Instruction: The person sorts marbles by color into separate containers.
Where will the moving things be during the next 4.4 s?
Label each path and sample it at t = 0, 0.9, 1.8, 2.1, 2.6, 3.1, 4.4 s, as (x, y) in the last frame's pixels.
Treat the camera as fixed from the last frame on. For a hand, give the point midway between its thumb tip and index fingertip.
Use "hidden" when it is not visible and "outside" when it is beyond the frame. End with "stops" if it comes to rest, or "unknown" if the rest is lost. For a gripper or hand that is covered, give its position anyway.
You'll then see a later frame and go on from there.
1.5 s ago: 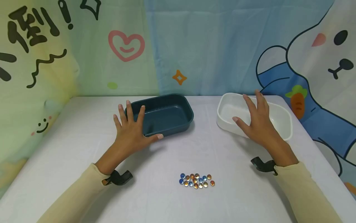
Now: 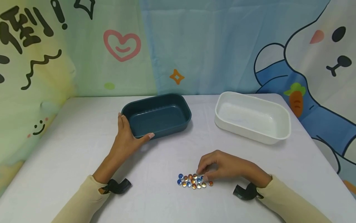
dark teal plastic tub: (157, 116) (159, 117) (163, 120) stops
light blue glass marble: (202, 178) (202, 178) (202, 164) (205, 144) (200, 115) (190, 109) (148, 130)
right hand: (204, 175) (204, 177) (206, 162) (208, 142) (204, 113) (192, 105) (184, 98)

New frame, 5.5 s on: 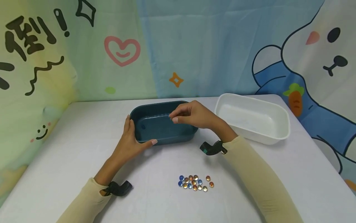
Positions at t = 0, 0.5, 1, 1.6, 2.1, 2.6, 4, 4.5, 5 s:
dark blue glass marble: (181, 178) (181, 178) (181, 178) (181, 178) (182, 178) (182, 177) (179, 148) (178, 128) (177, 114)
right hand: (177, 119) (173, 150) (181, 167) (184, 174) (184, 175) (184, 176) (182, 148) (181, 128) (181, 114)

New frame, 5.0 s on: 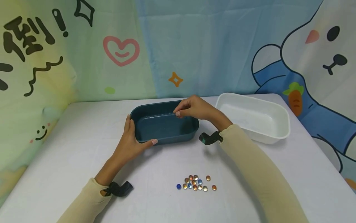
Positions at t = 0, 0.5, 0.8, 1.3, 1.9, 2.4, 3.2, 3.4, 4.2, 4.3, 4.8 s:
dark blue glass marble: (175, 115) (178, 108) (179, 107) (146, 130) stops
right hand: (180, 114) (183, 107) (183, 105) (183, 105) (183, 105) (177, 108) (167, 135) (167, 140) (171, 161) (172, 163) (177, 172)

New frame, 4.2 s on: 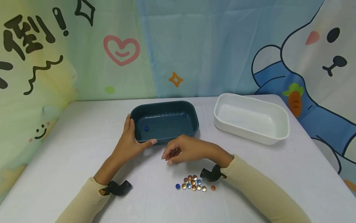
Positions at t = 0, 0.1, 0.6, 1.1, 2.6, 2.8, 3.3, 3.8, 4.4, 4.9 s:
dark blue glass marble: (177, 186) (177, 186) (177, 186) (177, 186) (175, 185) (175, 180) (175, 170) (173, 153) (172, 131) (173, 119)
right hand: (171, 160) (172, 163) (176, 172) (178, 179) (181, 181) (181, 177) (181, 168) (178, 154) (177, 129) (179, 117)

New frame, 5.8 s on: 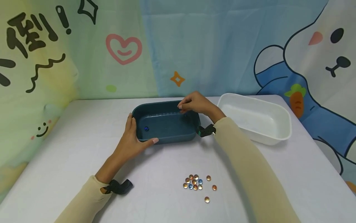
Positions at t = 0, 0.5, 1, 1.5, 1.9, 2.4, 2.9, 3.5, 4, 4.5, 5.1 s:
dark blue glass marble: (180, 108) (181, 106) (154, 123) stops
right hand: (184, 106) (184, 104) (184, 105) (184, 106) (184, 110) (183, 114) (184, 127) (191, 148) (199, 164) (204, 174) (204, 179)

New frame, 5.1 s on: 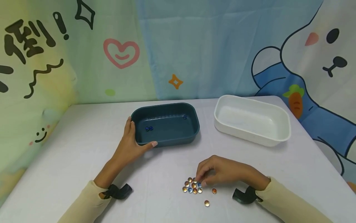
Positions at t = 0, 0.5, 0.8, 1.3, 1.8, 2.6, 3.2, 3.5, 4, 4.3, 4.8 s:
light blue glass marble: (199, 185) (199, 185) (199, 185) (198, 183) (193, 158) (191, 130) (187, 116) (186, 113) (180, 109) (180, 107) hidden
right hand: (202, 182) (202, 183) (201, 183) (201, 179) (197, 156) (195, 128) (192, 114) (190, 110) (185, 106) stops

